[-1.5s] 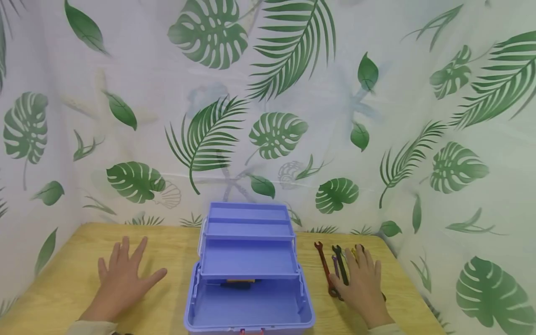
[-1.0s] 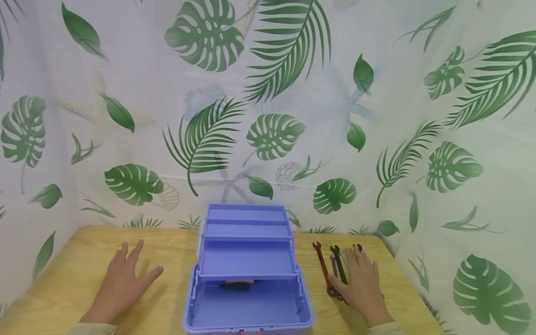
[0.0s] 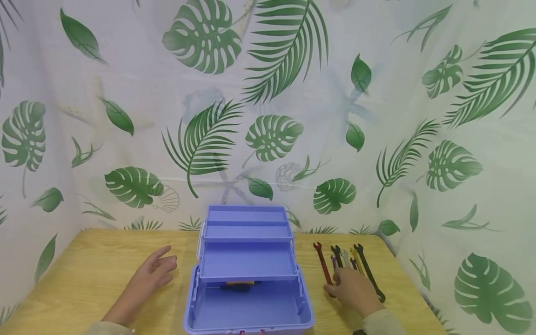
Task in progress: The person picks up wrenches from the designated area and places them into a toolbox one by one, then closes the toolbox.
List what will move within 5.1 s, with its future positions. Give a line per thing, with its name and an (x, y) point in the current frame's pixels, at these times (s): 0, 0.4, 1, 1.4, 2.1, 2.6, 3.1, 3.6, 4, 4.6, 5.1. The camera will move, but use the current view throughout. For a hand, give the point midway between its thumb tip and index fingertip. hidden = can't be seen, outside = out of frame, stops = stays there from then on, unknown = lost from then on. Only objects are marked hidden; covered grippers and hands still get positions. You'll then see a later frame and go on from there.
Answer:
red combination wrench: (325, 269) (325, 269) (325, 269) (324, 267) (325, 255) (326, 254) (323, 257) (323, 257) (323, 257) (323, 257) (322, 252)
left hand: (190, 244) (213, 249) (216, 253) stops
right hand: (333, 278) (335, 283) (332, 283) (334, 281) (335, 264) (340, 258) (337, 260) (338, 258) (338, 258) (337, 257) (337, 253)

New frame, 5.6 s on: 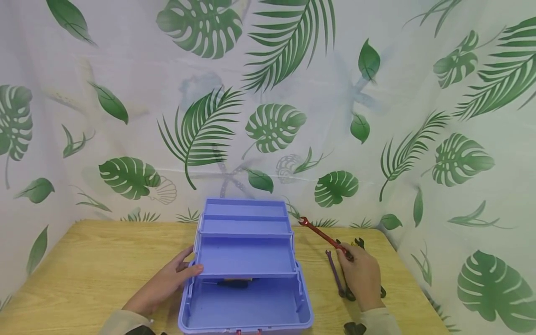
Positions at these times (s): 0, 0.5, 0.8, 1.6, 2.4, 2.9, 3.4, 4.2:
red combination wrench: (326, 238) (324, 232) (320, 229) (298, 237) (270, 259) (256, 263) (248, 266) (246, 268)
right hand: (342, 241) (341, 235) (338, 234) (323, 241) (300, 254) (285, 256) (277, 256) (276, 256)

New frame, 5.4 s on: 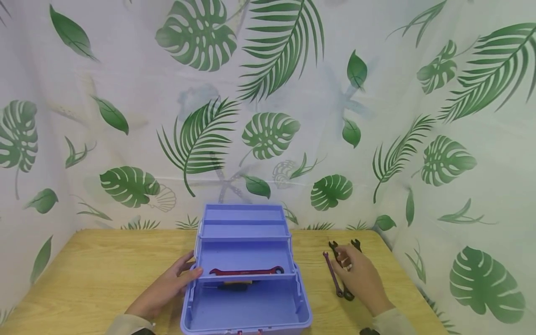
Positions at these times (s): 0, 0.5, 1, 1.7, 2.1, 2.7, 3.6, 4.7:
purple combination wrench: (332, 274) (332, 274) (332, 274) (331, 270) (330, 271) (326, 266) (325, 258) (321, 251)
right hand: (335, 249) (338, 270) (339, 278) (339, 283) (340, 283) (339, 268) (338, 259) (334, 250)

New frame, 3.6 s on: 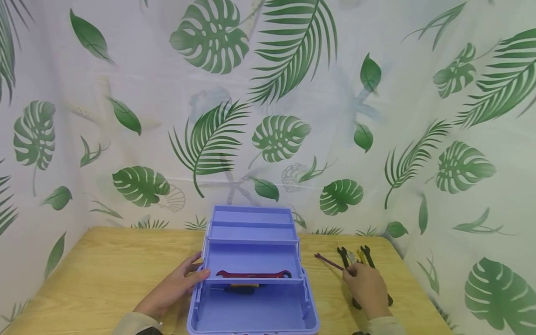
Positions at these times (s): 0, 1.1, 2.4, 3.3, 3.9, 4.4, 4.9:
purple combination wrench: (334, 264) (330, 257) (324, 244) (286, 261) (259, 266) (256, 264) (254, 268)
right hand: (346, 265) (342, 256) (341, 247) (307, 256) (283, 258) (280, 255) (296, 247)

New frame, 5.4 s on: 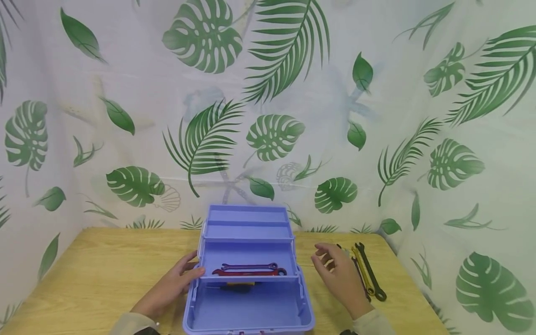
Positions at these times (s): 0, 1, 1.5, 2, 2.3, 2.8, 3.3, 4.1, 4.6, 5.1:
black combination wrench: (339, 248) (339, 248) (339, 248) (339, 248) (339, 248) (339, 248) (345, 270) (355, 280) (341, 260) (339, 255)
right hand: (316, 245) (329, 252) (335, 253) (346, 263) (350, 283) (352, 285) (351, 284) (352, 285) (352, 268) (351, 257)

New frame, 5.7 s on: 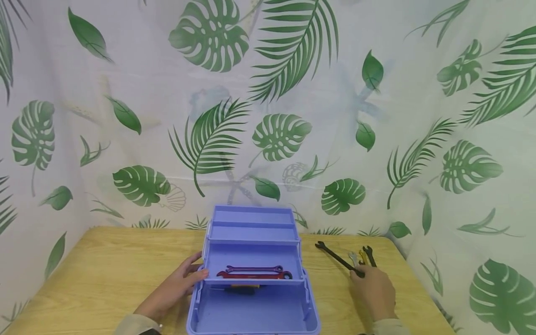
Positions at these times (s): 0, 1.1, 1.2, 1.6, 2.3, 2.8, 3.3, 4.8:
black combination wrench: (339, 259) (337, 242) (335, 240) (322, 237) (295, 258) (286, 265) (275, 262) (254, 259)
right hand: (354, 262) (350, 247) (350, 246) (341, 244) (321, 258) (312, 261) (301, 256) (284, 251)

